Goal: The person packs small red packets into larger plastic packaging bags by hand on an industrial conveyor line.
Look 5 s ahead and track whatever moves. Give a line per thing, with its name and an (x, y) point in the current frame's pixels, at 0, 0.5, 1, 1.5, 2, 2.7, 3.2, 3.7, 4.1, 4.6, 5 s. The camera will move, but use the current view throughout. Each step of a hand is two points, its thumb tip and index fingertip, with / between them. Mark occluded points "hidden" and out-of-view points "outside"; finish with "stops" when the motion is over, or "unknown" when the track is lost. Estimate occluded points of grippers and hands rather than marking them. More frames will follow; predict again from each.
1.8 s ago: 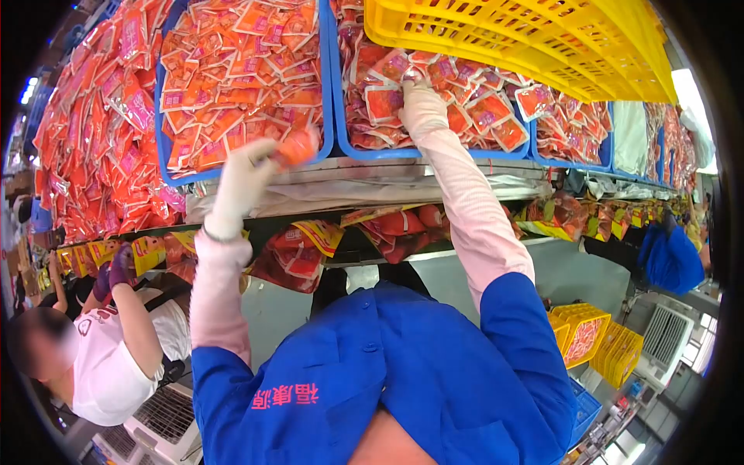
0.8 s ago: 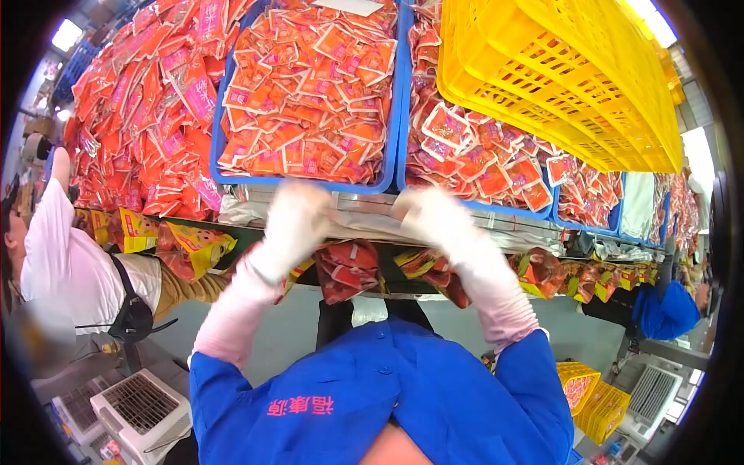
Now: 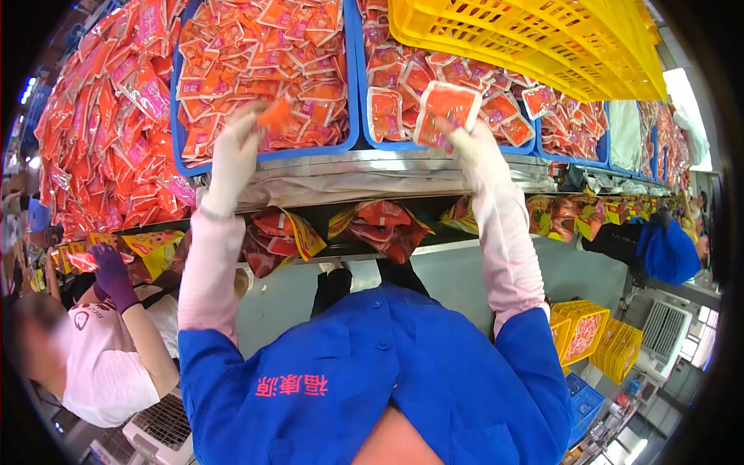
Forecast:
white-edged red packet: (385, 112) (385, 112) (381, 107) (434, 147) hidden hidden hidden hidden hidden hidden hidden
white-edged red packet: hidden hidden hidden hidden hidden hidden (411, 80) (336, 219) hidden hidden hidden
yellow and clear packaging bag: (381, 228) (340, 223) (161, 248) stops
yellow and clear packaging bag: (462, 215) (462, 215) (462, 215) (462, 215) (365, 216) (308, 231) (185, 242) stops
yellow and clear packaging bag: hidden hidden hidden hidden hidden hidden (381, 236) (347, 240) (329, 225) (301, 241) (268, 244)
left hand: (256, 129)/(267, 117) (318, 258)/(314, 256) (255, 129)/(244, 127) (346, 204)/(355, 198) (328, 253)/(327, 249) (297, 256)/(296, 245) (244, 127)/(238, 125) (328, 282)/(328, 255) (300, 276)/(300, 274) (275, 262)/(270, 255) (216, 138)/(209, 141)
right hand: (440, 120)/(433, 111) (358, 248)/(359, 244) (376, 117)/(396, 102) (431, 152)/(428, 135) (338, 231)/(340, 226) (309, 234)/(309, 226) (410, 98)/(412, 91) (357, 233)/(335, 229) (323, 260)/(326, 258) (344, 193)/(345, 189) (396, 106)/(405, 102)

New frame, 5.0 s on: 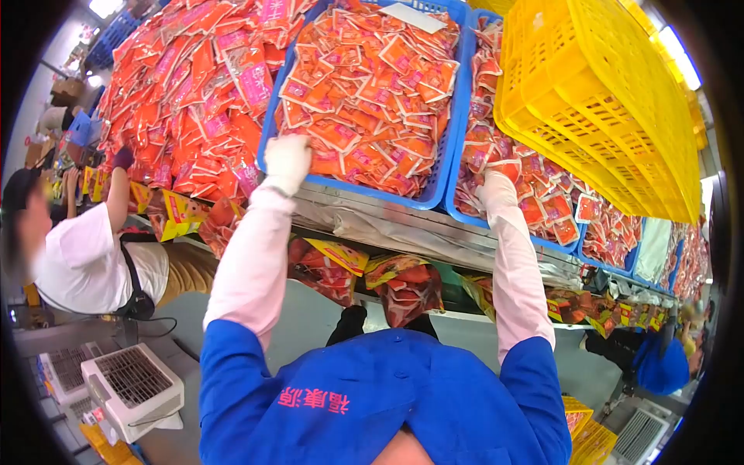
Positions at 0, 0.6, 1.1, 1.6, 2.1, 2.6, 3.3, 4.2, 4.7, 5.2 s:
yellow and clear packaging bag: (405, 287) (352, 274) (336, 272) (336, 272) (336, 272) hidden hidden hidden hidden hidden
yellow and clear packaging bag: hidden hidden (441, 288) (441, 288) (371, 281) (359, 268) (359, 268) (359, 268) hidden hidden
yellow and clear packaging bag: hidden hidden hidden hidden hidden (444, 280) (444, 280) (353, 261) (326, 257) (326, 257)
left hand: (310, 150)/(302, 150) (340, 305)/(341, 297) (303, 184)/(301, 171) (287, 163)/(290, 163) (370, 291)/(372, 266) (337, 227)/(330, 218) (324, 180)/(339, 167) (327, 291)/(327, 289) (314, 248)/(312, 240) (374, 162)/(377, 160)
right hand: (476, 182)/(483, 180) (365, 306)/(369, 300) (448, 191)/(447, 181) (486, 179)/(488, 159) (388, 279)/(384, 264) (434, 217)/(434, 210) (465, 185)/(468, 182) (344, 282)/(347, 282) (371, 261)/(365, 256) (491, 184)/(496, 176)

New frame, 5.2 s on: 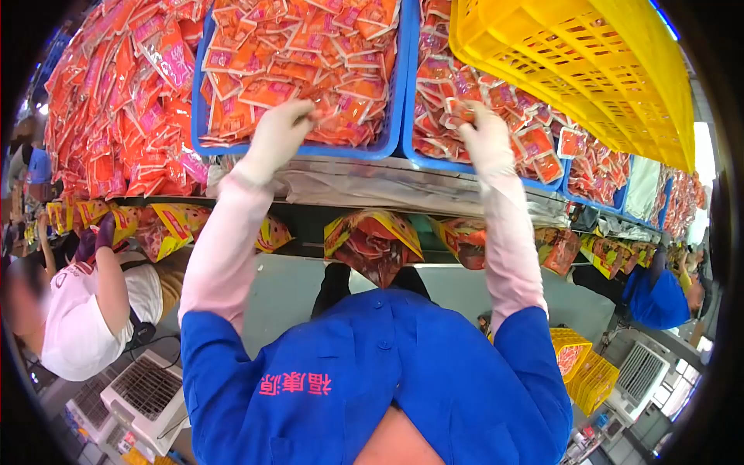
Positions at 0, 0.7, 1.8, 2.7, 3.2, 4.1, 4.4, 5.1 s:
small orange-red packet: hidden hidden hidden hidden hidden (270, 121) (461, 273) hidden
white-edged red packet: hidden hidden hidden hidden hidden (474, 80) (533, 184) hidden
yellow and clear packaging bag: (374, 244) (324, 226) (241, 240) hidden hidden hidden hidden hidden
yellow and clear packaging bag: (463, 241) (463, 241) (338, 242) (290, 233) (290, 233) hidden hidden hidden
yellow and clear packaging bag: hidden hidden (437, 265) (437, 265) (357, 250) (338, 254) stops
yellow and clear packaging bag: hidden hidden hidden hidden hidden hidden (504, 267) (424, 242)
left hand: (309, 118)/(313, 114) (298, 273)/(295, 269) (319, 270)/(320, 261) (255, 151)/(260, 145) (345, 278)/(341, 259) (263, 128)/(260, 119) (449, 273)/(466, 265) (408, 267)/(407, 267)
right hand: (455, 121)/(460, 112) (300, 257)/(304, 252) (347, 257)/(351, 251) (483, 121)/(487, 115) (366, 253)/(367, 242) (453, 100)/(463, 84) (544, 188)/(540, 170) (433, 261)/(436, 261)

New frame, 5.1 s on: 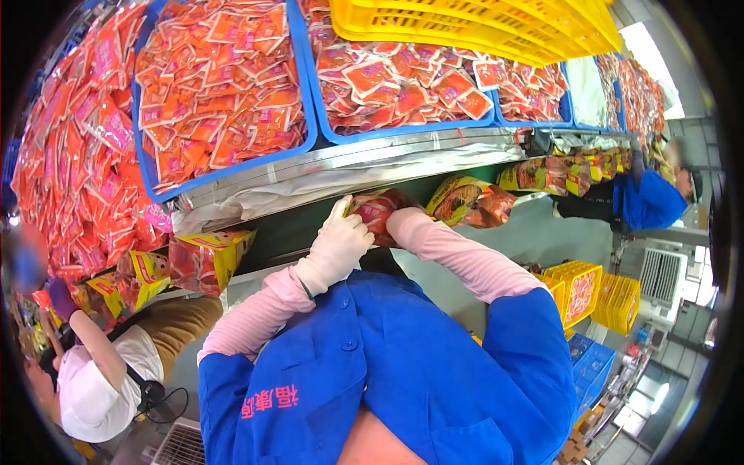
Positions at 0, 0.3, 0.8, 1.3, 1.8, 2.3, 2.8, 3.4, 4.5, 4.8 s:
white-edged red packet: hidden hidden hidden (363, 75) (366, 196) hidden hidden hidden hidden hidden
yellow and clear packaging bag: (378, 215) (349, 216) (306, 232) (292, 242) (292, 242) (292, 242) hidden hidden hidden hidden
yellow and clear packaging bag: (471, 202) (471, 202) (471, 202) (471, 202) (471, 202) (336, 218) (170, 283) stops
yellow and clear packaging bag: hidden hidden hidden hidden hidden hidden (415, 199) hidden (294, 249) (285, 243)
left hand: (362, 238)/(362, 238) (336, 246)/(338, 245) (289, 262)/(290, 259) (281, 140)/(267, 141) (371, 232)/(362, 211) (326, 265)/(326, 262) (219, 115)/(213, 100) (278, 125)/(274, 110) (299, 275)/(302, 260) (289, 283)/(288, 272)
right hand: (395, 231)/(399, 231) (366, 231)/(366, 224) (334, 246)/(334, 245) (362, 98)/(365, 96) (372, 236)/(362, 209) (328, 242)/(327, 232) (339, 81)/(342, 47) (343, 110)/(327, 80) (319, 235)/(313, 221) (283, 241)/(287, 243)

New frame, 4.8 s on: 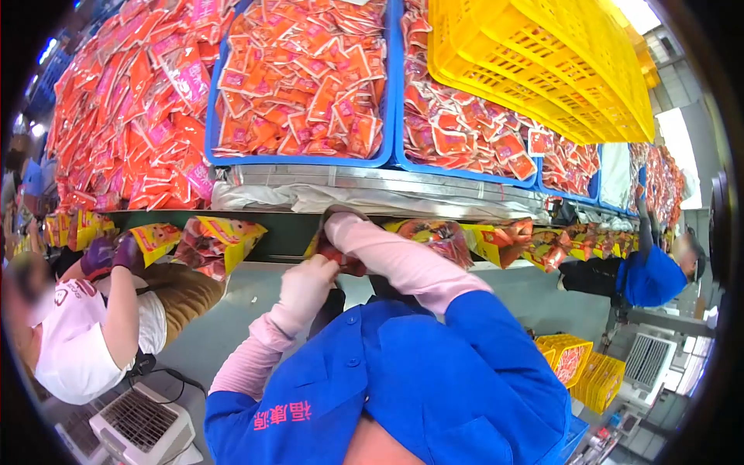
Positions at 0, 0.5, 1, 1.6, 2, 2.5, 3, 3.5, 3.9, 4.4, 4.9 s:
white-edged red packet: hidden hidden hidden hidden hidden (424, 136) (321, 206) hidden hidden hidden hidden
bunch of white-edged red packets: hidden hidden hidden hidden hidden hidden hidden hidden (415, 104) (383, 158) hidden
yellow and clear packaging bag: (339, 242) (218, 239) (218, 239) (218, 239) (218, 239) hidden hidden hidden hidden hidden hidden
yellow and clear packaging bag: (432, 241) (432, 241) (359, 237) (308, 240) (314, 241) hidden hidden hidden hidden hidden hidden
yellow and clear packaging bag: hidden hidden hidden hidden (379, 221) (379, 221) (314, 242) (288, 224) (253, 230) (222, 236) (222, 236)
yellow and clear packaging bag: hidden hidden hidden hidden hidden hidden hidden hidden (355, 250) (355, 250) (292, 235)
left hand: (330, 280)/(334, 270) (408, 264)/(425, 232) (347, 276)/(349, 271) (322, 276)/(321, 275) (317, 231)/(315, 219) (367, 147)/(352, 135) (296, 249)/(301, 241) (281, 266)/(272, 259) (329, 99)/(312, 93) (303, 264)/(304, 250) (271, 278)/(272, 277)
right hand: (326, 242)/(328, 246) (449, 135)/(453, 132) (367, 270)/(369, 266) (328, 244)/(332, 242) (420, 143)/(418, 129) (431, 149)/(437, 128) (338, 221)/(330, 196) (284, 261)/(290, 255) (414, 119)/(419, 123) (391, 156)/(386, 135) (283, 258)/(284, 255)

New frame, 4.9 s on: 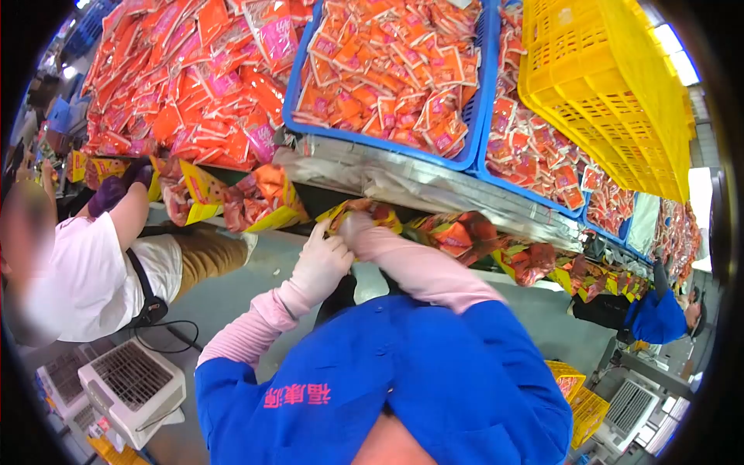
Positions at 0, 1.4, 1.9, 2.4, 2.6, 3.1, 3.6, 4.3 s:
small orange-red packet: hidden hidden hidden (382, 136) (388, 224) hidden hidden hidden
white-edged red packet: hidden hidden (500, 133) (512, 162) (420, 203) hidden hidden hidden
yellow and clear packaging bag: (358, 217) (267, 208) hidden hidden hidden hidden hidden hidden
yellow and clear packaging bag: (456, 235) (358, 218) (366, 211) hidden hidden hidden hidden hidden
yellow and clear packaging bag: hidden hidden (443, 232) (443, 232) (388, 229) (345, 212) (319, 209) (272, 204)
yellow and clear packaging bag: hidden hidden hidden hidden hidden hidden (408, 237) (350, 215)
left hand: (344, 260)/(344, 259) (332, 251)/(335, 246) (375, 180)/(368, 173) (368, 141)/(367, 137) (370, 231)/(376, 226) (327, 252)/(327, 252) (414, 136)/(402, 130) (353, 247)/(353, 232)
right hand: (341, 239)/(342, 236) (340, 240)/(338, 232) (496, 146)/(506, 140) (518, 173)/(517, 158) (428, 218)/(423, 191) (327, 221)/(333, 221) (490, 154)/(494, 149) (357, 246)/(354, 235)

